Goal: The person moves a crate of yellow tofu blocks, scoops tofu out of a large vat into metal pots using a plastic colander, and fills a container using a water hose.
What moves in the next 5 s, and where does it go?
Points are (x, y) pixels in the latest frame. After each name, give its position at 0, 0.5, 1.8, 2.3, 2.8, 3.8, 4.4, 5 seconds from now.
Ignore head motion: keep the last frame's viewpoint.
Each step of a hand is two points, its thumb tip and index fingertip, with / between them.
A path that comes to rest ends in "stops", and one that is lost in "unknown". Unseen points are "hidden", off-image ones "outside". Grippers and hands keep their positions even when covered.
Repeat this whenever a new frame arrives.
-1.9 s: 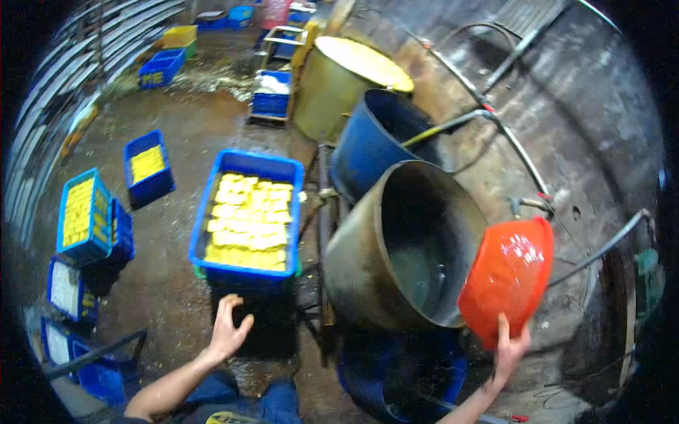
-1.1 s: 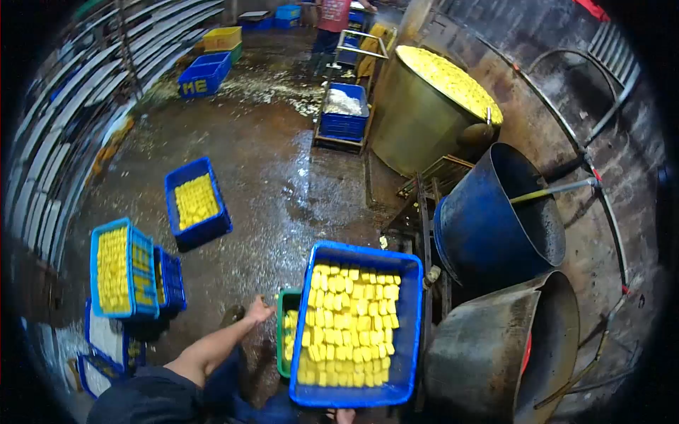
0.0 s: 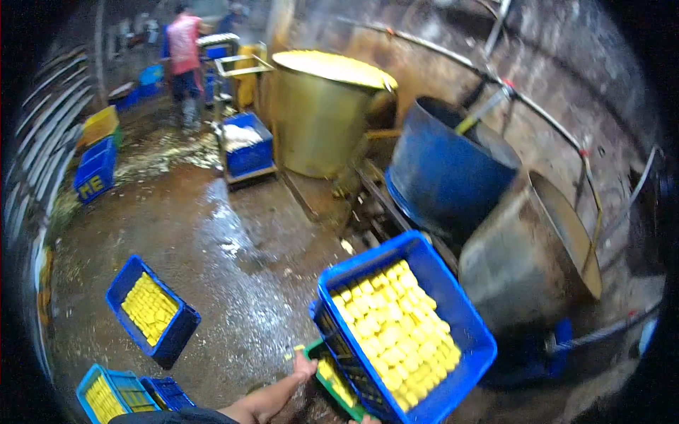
stack of blue and green crates of yellow tofu: (395, 334) (395, 336) (388, 359) stops
large blue metal pot: (450, 170) (450, 170) (450, 170) (450, 170) (450, 170) (450, 170) (456, 153) (453, 154)
right hand: (367, 411)/(364, 411) (352, 419)/(355, 421) outside outside (483, 342)/(495, 341) (481, 204)/(484, 206) (469, 116)/(478, 111) (466, 129)/(469, 128)

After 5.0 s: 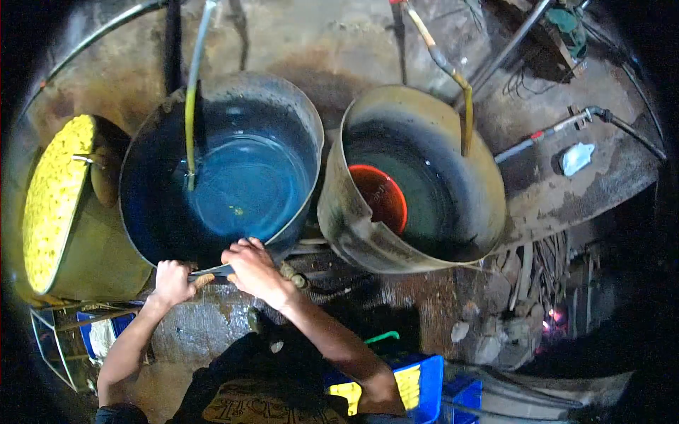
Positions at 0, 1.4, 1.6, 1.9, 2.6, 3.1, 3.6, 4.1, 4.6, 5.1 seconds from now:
red plastic colander: (377, 199) hidden (171, 37) (34, 174) (36, 203) (52, 201) (68, 183) (76, 177) (63, 192) (59, 195)

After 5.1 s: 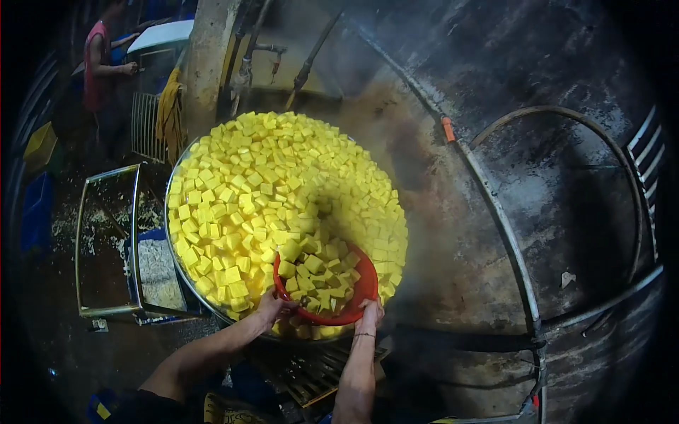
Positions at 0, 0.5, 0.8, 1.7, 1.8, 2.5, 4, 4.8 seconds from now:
red plastic colander: (325, 282) (317, 323) (343, 417) outside outside outside (285, 272) (315, 269)
left hand: (297, 303)/(289, 287) (273, 350)/(275, 321) outside/(297, 418) outside outside outside (141, 265)/(131, 253) (139, 264)/(130, 253)
right hand: (366, 303)/(372, 292) (351, 359)/(367, 340) outside outside outside outside (272, 246)/(290, 222) (324, 265)/(326, 250)

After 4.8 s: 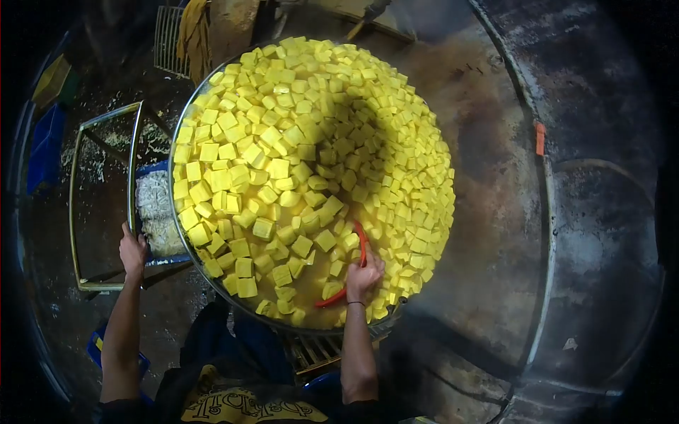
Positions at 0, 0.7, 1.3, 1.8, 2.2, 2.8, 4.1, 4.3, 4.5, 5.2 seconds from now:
red plastic colander: (350, 265) (358, 275) (347, 282) (348, 293) (346, 370) outside outside outside outside (322, 404)
left hand: (139, 236)/(127, 223) (138, 237)/(127, 226) (308, 316)/(305, 311) (312, 324)/(307, 305) (299, 395)/(298, 370) outside outside outside/(354, 422) outside (228, 396)/(208, 379)
right hand: (362, 262)/(368, 245) (375, 282)/(387, 269) (384, 299)/(398, 284) (387, 318)/(402, 299) (365, 389)/(389, 370) outside outside outside outside outside

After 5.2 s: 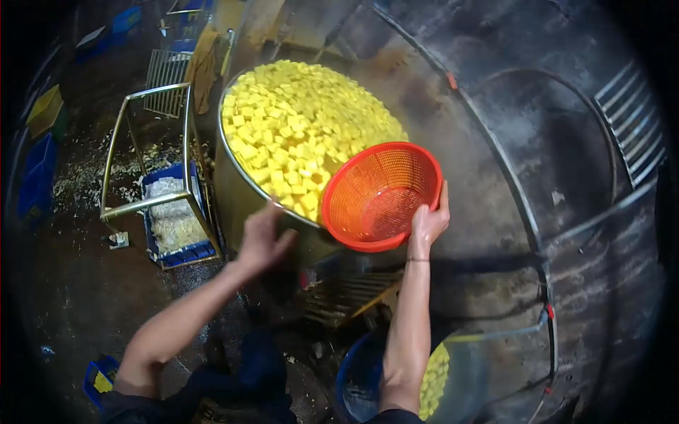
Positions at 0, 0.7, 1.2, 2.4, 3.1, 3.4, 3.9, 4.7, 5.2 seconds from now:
red plastic colander: (382, 197) (336, 149) (353, 169) (349, 175) (377, 172) (436, 233) (495, 416) outside outside
left hand: (291, 236)/(277, 194) (186, 166)/(177, 149) (188, 163)/(180, 146) (325, 198)/(324, 196) (358, 190)/(346, 167) (404, 257)/(398, 222) outside/(486, 406) outside outside
right hand: (430, 207)/(450, 183) (321, 147)/(328, 131) (362, 169)/(364, 155) (381, 185)/(383, 180) (406, 209)/(411, 196) (459, 276)/(476, 254) outside outside outside

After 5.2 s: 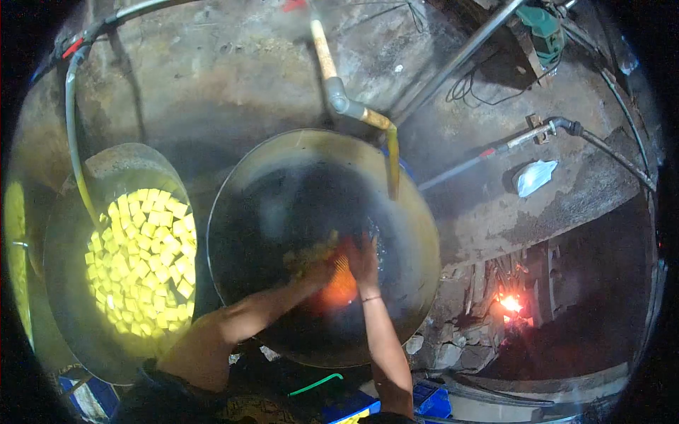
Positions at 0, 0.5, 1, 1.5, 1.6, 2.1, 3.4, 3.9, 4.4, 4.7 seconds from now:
red plastic colander: (337, 278) (322, 264) hidden hidden hidden hidden hidden hidden hidden hidden
left hand: (335, 263)/(328, 264) (286, 223)/(275, 232) unknown
right hand: (355, 248)/(360, 234) (382, 294)/(394, 276) outside unknown

